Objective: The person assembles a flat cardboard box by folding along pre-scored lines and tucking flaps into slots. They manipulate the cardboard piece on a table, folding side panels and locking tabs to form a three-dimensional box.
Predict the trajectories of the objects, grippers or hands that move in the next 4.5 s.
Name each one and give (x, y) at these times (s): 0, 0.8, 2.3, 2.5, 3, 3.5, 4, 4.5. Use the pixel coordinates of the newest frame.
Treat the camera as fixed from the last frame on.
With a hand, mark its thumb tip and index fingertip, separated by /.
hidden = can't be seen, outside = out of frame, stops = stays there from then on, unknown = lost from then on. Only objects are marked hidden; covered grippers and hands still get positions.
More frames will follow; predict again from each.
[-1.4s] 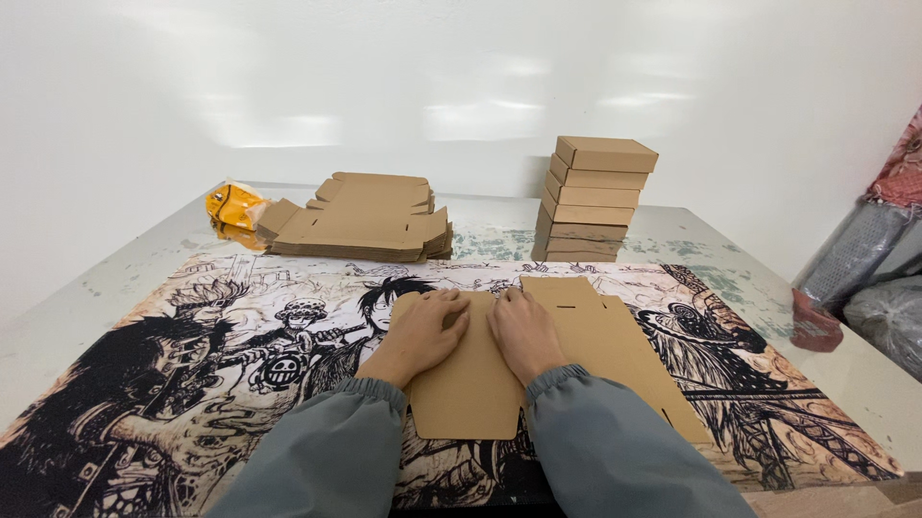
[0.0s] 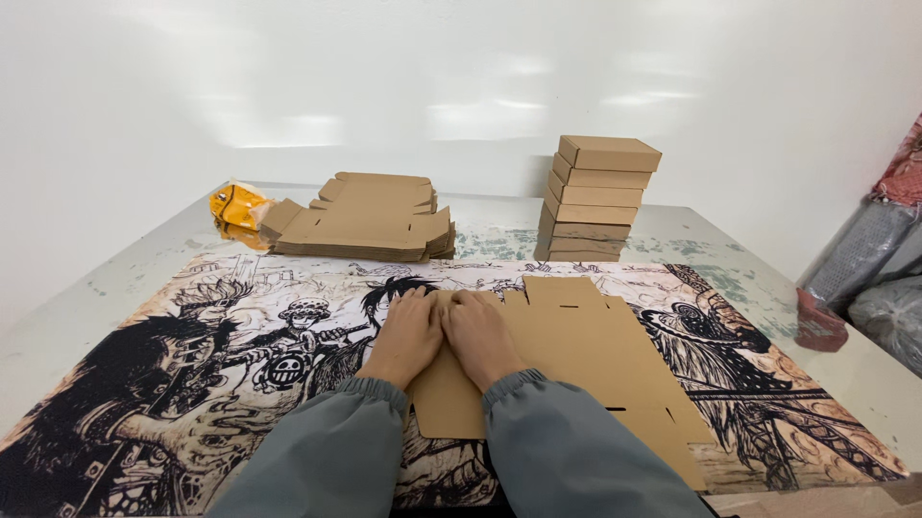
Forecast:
left hand: (437, 311)/(436, 296) (429, 289)/(429, 283) (420, 272)/(425, 307) (417, 268)/(427, 302) (430, 271)/(432, 313) (430, 277)/(432, 315) (433, 276)/(435, 312) (426, 271)/(434, 293)
right hand: (441, 313)/(446, 322) (430, 316)/(430, 306) (415, 333)/(421, 327) (414, 335)/(421, 330) (422, 325)/(426, 322) (420, 329)/(432, 330) (412, 356)/(419, 331) (399, 398)/(416, 329)

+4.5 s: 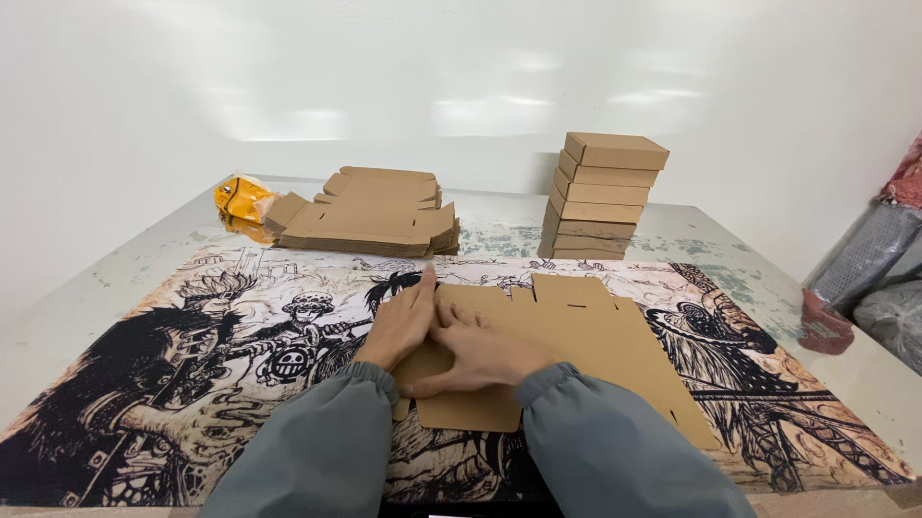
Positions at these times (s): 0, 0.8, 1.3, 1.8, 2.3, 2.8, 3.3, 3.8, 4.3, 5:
flat brown cardboard box blank: (524, 353) (518, 355) (494, 354) (495, 355) (482, 353) (475, 353) (470, 349) stops
left hand: (430, 267)/(437, 289) (444, 291)/(440, 294) (458, 305)/(453, 313) (455, 298)/(452, 284) (471, 307)/(449, 306) (473, 303)/(461, 305) (470, 305)/(461, 306) (489, 319)/(480, 310) (503, 338)/(491, 316) (526, 375)/(498, 314)
right hand: (401, 394)/(419, 325) (427, 389)/(453, 319) (398, 388)/(436, 309) (448, 398)/(467, 307) (460, 401)/(486, 316) (464, 406)/(480, 320) (469, 397)/(475, 312) (489, 399)/(490, 319) (558, 400)/(556, 325) (561, 392)/(558, 323)

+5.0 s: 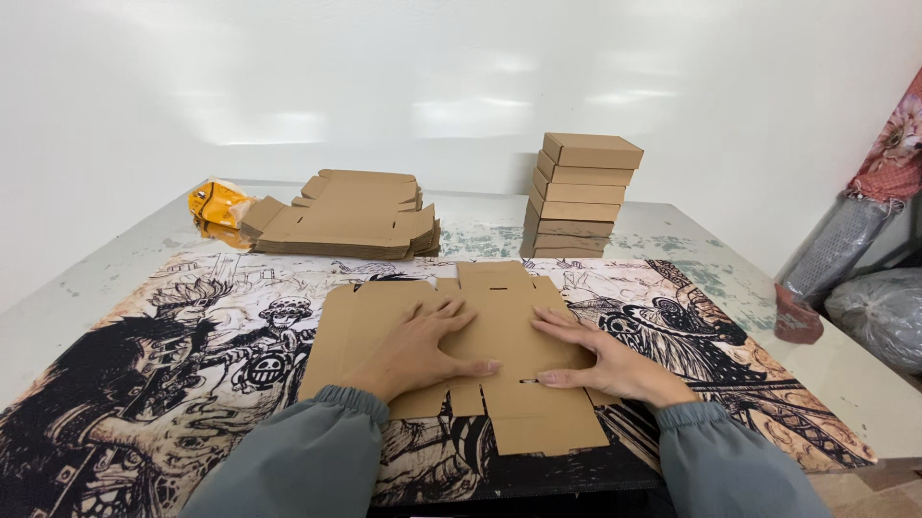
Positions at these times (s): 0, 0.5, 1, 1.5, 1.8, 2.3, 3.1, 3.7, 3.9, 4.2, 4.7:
left hand: (500, 372)/(474, 313) (495, 360)/(492, 328) (512, 381)/(496, 328) (511, 379)/(497, 325) (504, 379)/(499, 318) (512, 380)/(495, 324) (507, 371)/(496, 327) (504, 361)/(485, 322) (504, 359)/(484, 323) (493, 347)/(489, 322) (487, 343)/(493, 315)
right hand: (536, 387)/(533, 320) (552, 417)/(540, 334) (544, 415)/(538, 332) (504, 414)/(507, 331) (490, 408)/(495, 325) (543, 410)/(555, 328) (570, 372)/(569, 315) (557, 352)/(555, 318) (547, 328)/(544, 303) (534, 299)/(536, 292) (539, 304)/(538, 307)

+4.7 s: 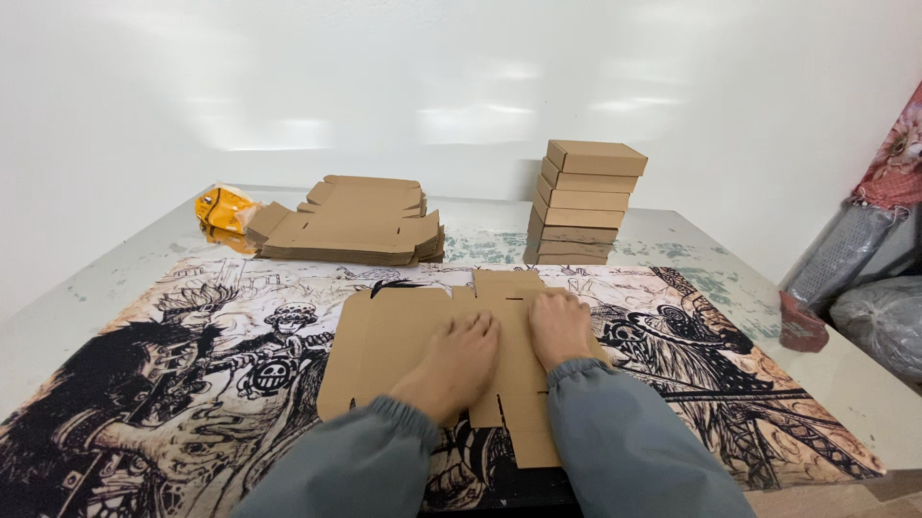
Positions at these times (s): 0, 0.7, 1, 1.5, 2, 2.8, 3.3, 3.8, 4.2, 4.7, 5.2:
left hand: (493, 350)/(500, 322) (504, 312)/(504, 309) (504, 314)/(505, 303) (509, 313)/(502, 299) (509, 317)/(503, 297) (511, 317)/(500, 295) (511, 318)/(500, 295) (511, 318)/(501, 296) (511, 317)/(506, 319) (510, 318)/(508, 317) (504, 323)/(509, 313)
right hand: (545, 312)/(544, 315) (527, 308)/(524, 317) (509, 297)/(517, 296) (520, 310)/(526, 311) (517, 301)/(521, 298) (516, 299)/(516, 291) (520, 300)/(522, 294) (543, 320)/(556, 319) (545, 316)/(554, 321) (544, 318)/(547, 318) (516, 305)/(513, 307)

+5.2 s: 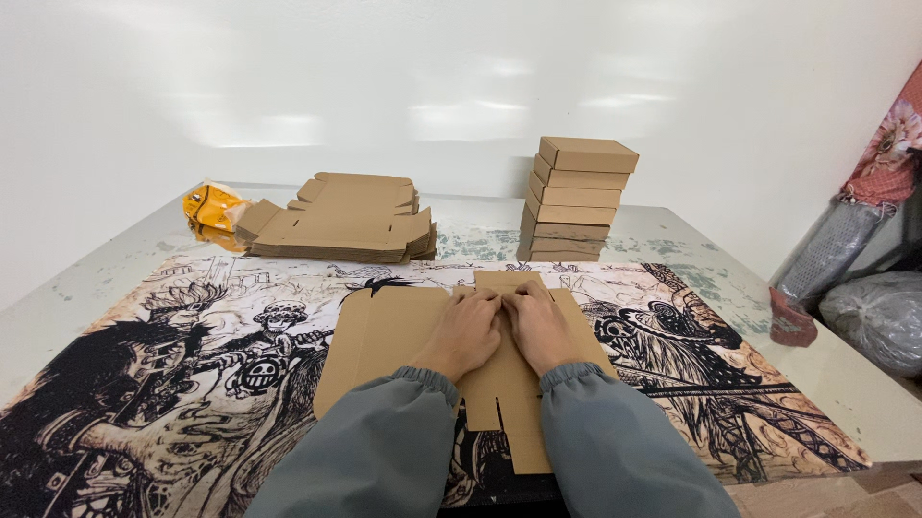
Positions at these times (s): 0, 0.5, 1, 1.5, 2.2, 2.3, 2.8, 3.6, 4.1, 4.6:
flat brown cardboard box blank: (462, 353) (464, 352) (478, 351) (485, 346) (486, 348) (485, 346) (483, 349) (502, 352) stops
left hand: (495, 317)/(500, 307) (485, 310)/(485, 316) (476, 320)/(471, 298) (486, 317)/(480, 298) (479, 321)/(481, 307) (476, 321)/(480, 309) (455, 319)/(449, 305) (435, 319)/(428, 301) (439, 316)/(428, 300) (424, 288)/(437, 308)
right hand: (507, 299)/(505, 301) (492, 309)/(482, 297) (506, 304)/(496, 302) (495, 309)/(503, 312) (488, 305)/(490, 310) (487, 305)/(487, 311) (474, 299)/(473, 311) (461, 310)/(474, 314) (443, 307)/(451, 315) (417, 311)/(426, 313)

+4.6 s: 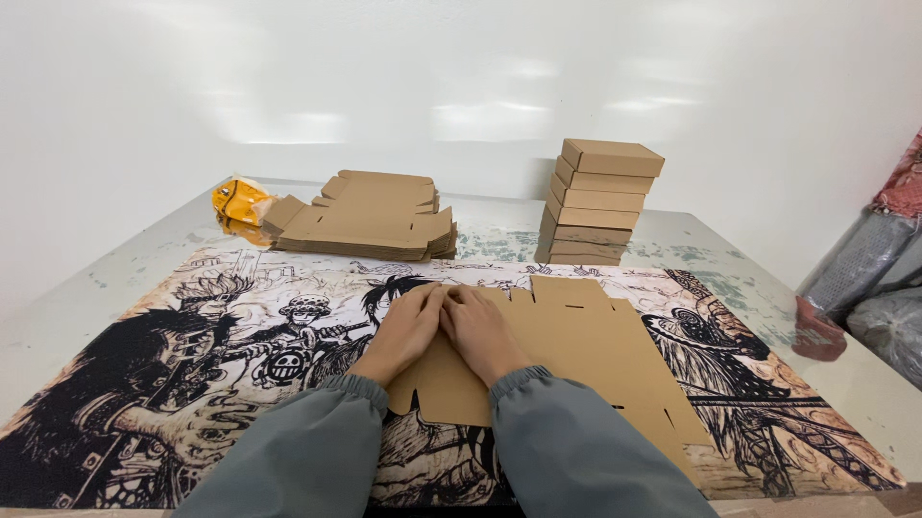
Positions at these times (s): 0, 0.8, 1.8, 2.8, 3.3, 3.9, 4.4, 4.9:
left hand: (443, 286)/(454, 307) (439, 271)/(452, 304) (443, 277)/(447, 306) (447, 281)/(446, 309) (434, 269)/(439, 307) (429, 270)/(438, 295) (448, 287)/(447, 321) (454, 299)/(438, 297)
right hand: (434, 309)/(442, 312) (424, 315)/(429, 309) (426, 334)/(424, 328) (403, 380)/(418, 324) (409, 384)/(423, 325) (387, 383)/(410, 322) (412, 381)/(425, 330) (420, 378)/(437, 317)

